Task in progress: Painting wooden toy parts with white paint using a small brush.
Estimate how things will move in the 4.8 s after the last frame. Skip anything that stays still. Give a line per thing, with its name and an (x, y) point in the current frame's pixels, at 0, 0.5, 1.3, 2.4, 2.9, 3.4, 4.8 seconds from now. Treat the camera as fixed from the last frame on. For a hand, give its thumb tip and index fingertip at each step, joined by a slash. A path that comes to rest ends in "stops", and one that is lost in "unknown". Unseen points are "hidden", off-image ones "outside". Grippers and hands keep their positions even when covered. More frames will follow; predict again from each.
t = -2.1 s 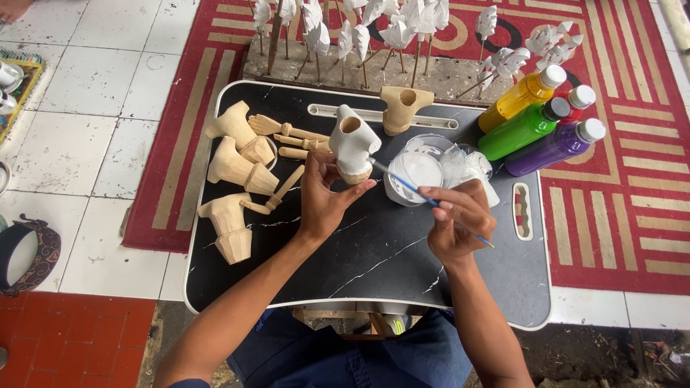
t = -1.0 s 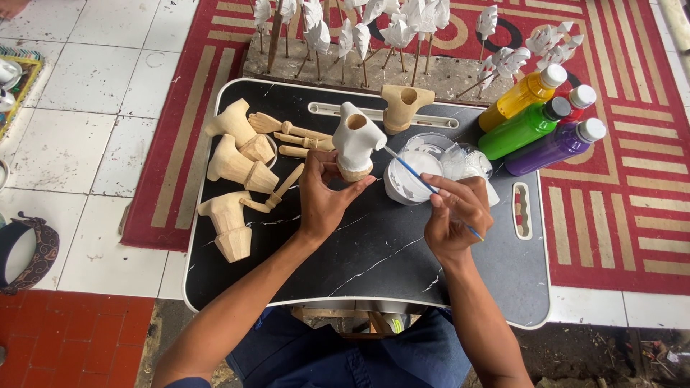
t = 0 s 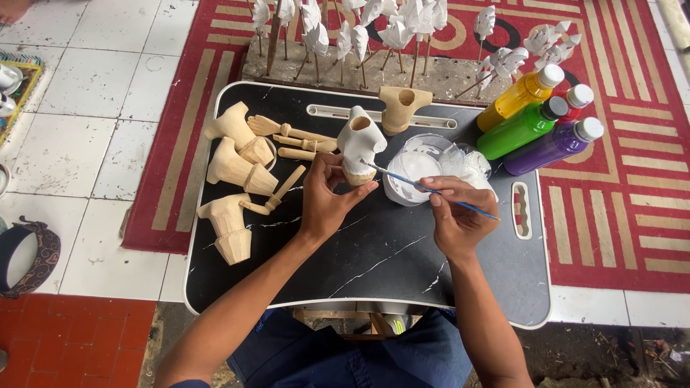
small blue paintbrush: (430, 191) (432, 188) (422, 208) (430, 207) (421, 213) (436, 205) (433, 208)
left hand: (376, 185)/(346, 165) (381, 194)/(354, 169) (378, 186)/(349, 166) (378, 187)/(345, 167) (377, 185)/(343, 166) (382, 188)/(352, 167) (381, 194)/(366, 168)
right hand: (431, 191)/(445, 196) (432, 189)/(448, 197) (403, 200)/(425, 216) (415, 196)/(429, 210) (407, 204)/(420, 220) (419, 190)/(431, 206) (421, 201)/(435, 215)

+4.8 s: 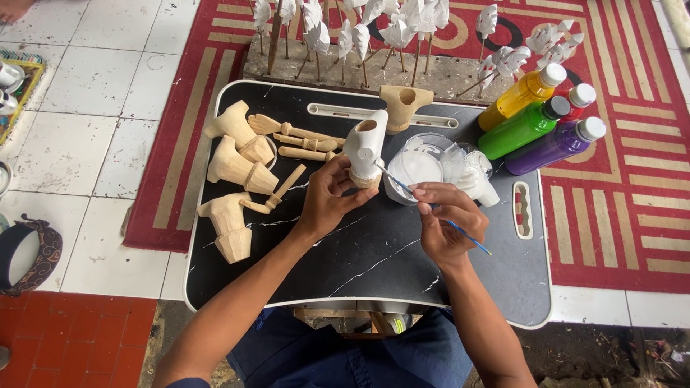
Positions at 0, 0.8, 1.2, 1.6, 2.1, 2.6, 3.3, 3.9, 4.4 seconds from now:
small blue paintbrush: (433, 208) (445, 196) (428, 210) (433, 206) (427, 205) (428, 206) (418, 212) (436, 204) (438, 202)
left hand: (381, 193)/(366, 167) (382, 196)/(367, 170) (381, 189)/(356, 169) (382, 188)/(353, 166) (380, 186)/(349, 168) (379, 185)/(351, 165) (382, 191)/(370, 165) stops
right hand: (421, 200)/(435, 214) (437, 188)/(449, 202) (414, 199)/(428, 216) (423, 195)/(435, 210) (414, 197)/(424, 211) (414, 196)/(426, 210) (405, 204)/(418, 218) (426, 194)/(439, 207) (424, 194)/(436, 208)

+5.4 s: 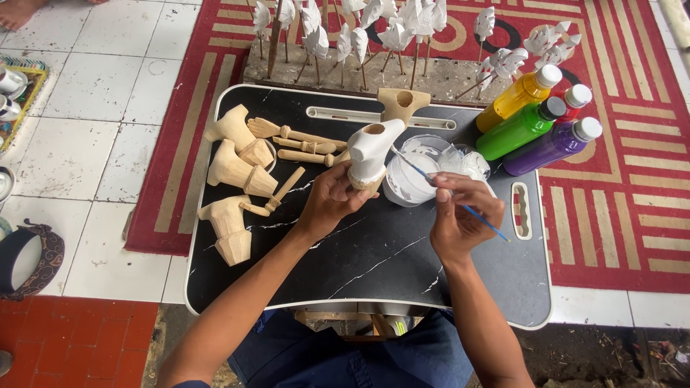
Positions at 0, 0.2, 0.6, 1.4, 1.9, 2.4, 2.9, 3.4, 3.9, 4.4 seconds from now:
white-painted wooden puppet torso: (371, 152) (367, 150) (361, 148) (362, 149) (377, 167) (382, 173) (373, 161) (372, 157) stops
small blue paintbrush: (451, 195) (438, 201) (425, 204) (444, 202) (435, 199) (449, 196) (465, 197) (431, 216) (458, 189) (430, 217)
left hand: (373, 194)/(372, 167) (369, 193)/(367, 166) (372, 190)/(361, 163) (368, 181)/(352, 154) (379, 200)/(370, 177) (381, 204)/(376, 181) (374, 194)/(362, 171) (376, 188)/(355, 167) stops
right hand: (443, 189)/(459, 200) (424, 194)/(440, 207) (410, 196)/(424, 210) (439, 199)/(459, 208) (426, 196)/(448, 203) (440, 190)/(460, 196) (462, 190)/(477, 201) (421, 212)/(436, 217) (454, 182)/(464, 191) (416, 209)/(424, 220)

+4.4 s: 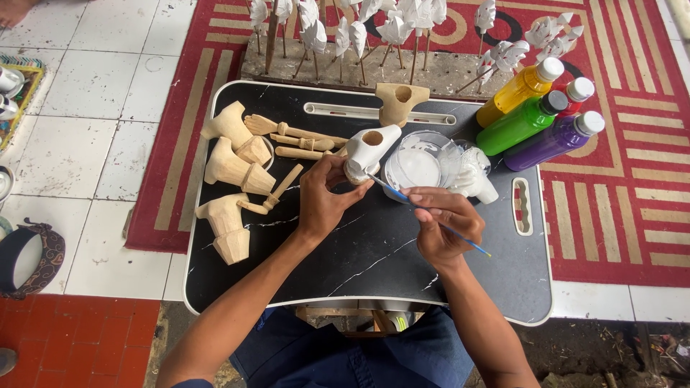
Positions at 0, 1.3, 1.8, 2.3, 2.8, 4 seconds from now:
small blue paintbrush: (429, 214) (455, 186) (420, 218) (436, 206) (463, 184) (439, 198)
right hand: (415, 206)/(424, 217) (449, 179)/(457, 188) (404, 212)/(418, 220) (430, 202)/(441, 209) (460, 177)/(470, 187) (424, 190)/(440, 197)

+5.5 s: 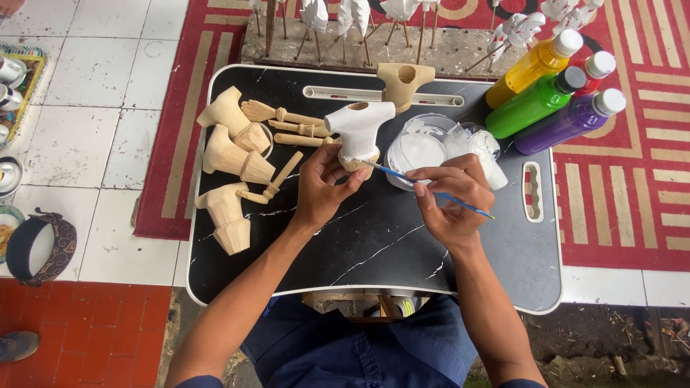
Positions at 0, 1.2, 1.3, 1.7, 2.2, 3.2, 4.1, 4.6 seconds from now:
small blue paintbrush: (426, 188) (441, 174) (437, 180) (454, 169) (463, 153) (422, 194) (432, 191) (424, 192)
right hand: (415, 179)/(428, 189) (437, 171)/(451, 180) (431, 178)/(447, 185) (457, 170)/(470, 176) (454, 140)/(463, 148) (406, 191)/(430, 198) (420, 186)/(437, 195) (410, 188)/(427, 200)

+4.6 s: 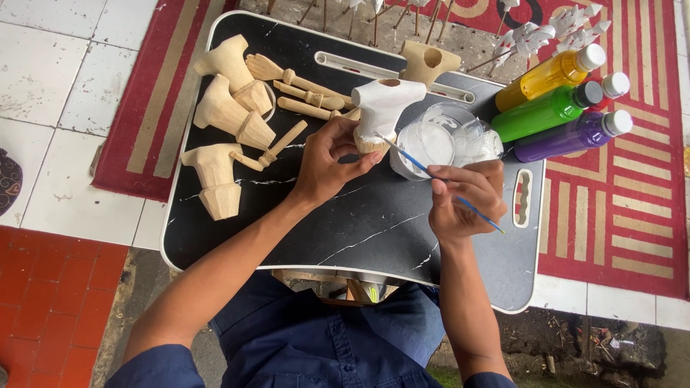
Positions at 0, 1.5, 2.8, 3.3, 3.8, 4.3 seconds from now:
white-painted wooden puppet torso: (382, 112) (383, 115) (387, 119) (389, 118) (392, 124) (390, 124)
small blue paintbrush: (440, 182) (497, 173) (486, 167) (457, 180) (448, 186) (447, 184)
right hand: (429, 176)/(440, 191) (503, 178)/(507, 178) (477, 164)/(509, 176) (443, 175)/(459, 187) (439, 184)/(453, 193) (440, 182)/(451, 192)

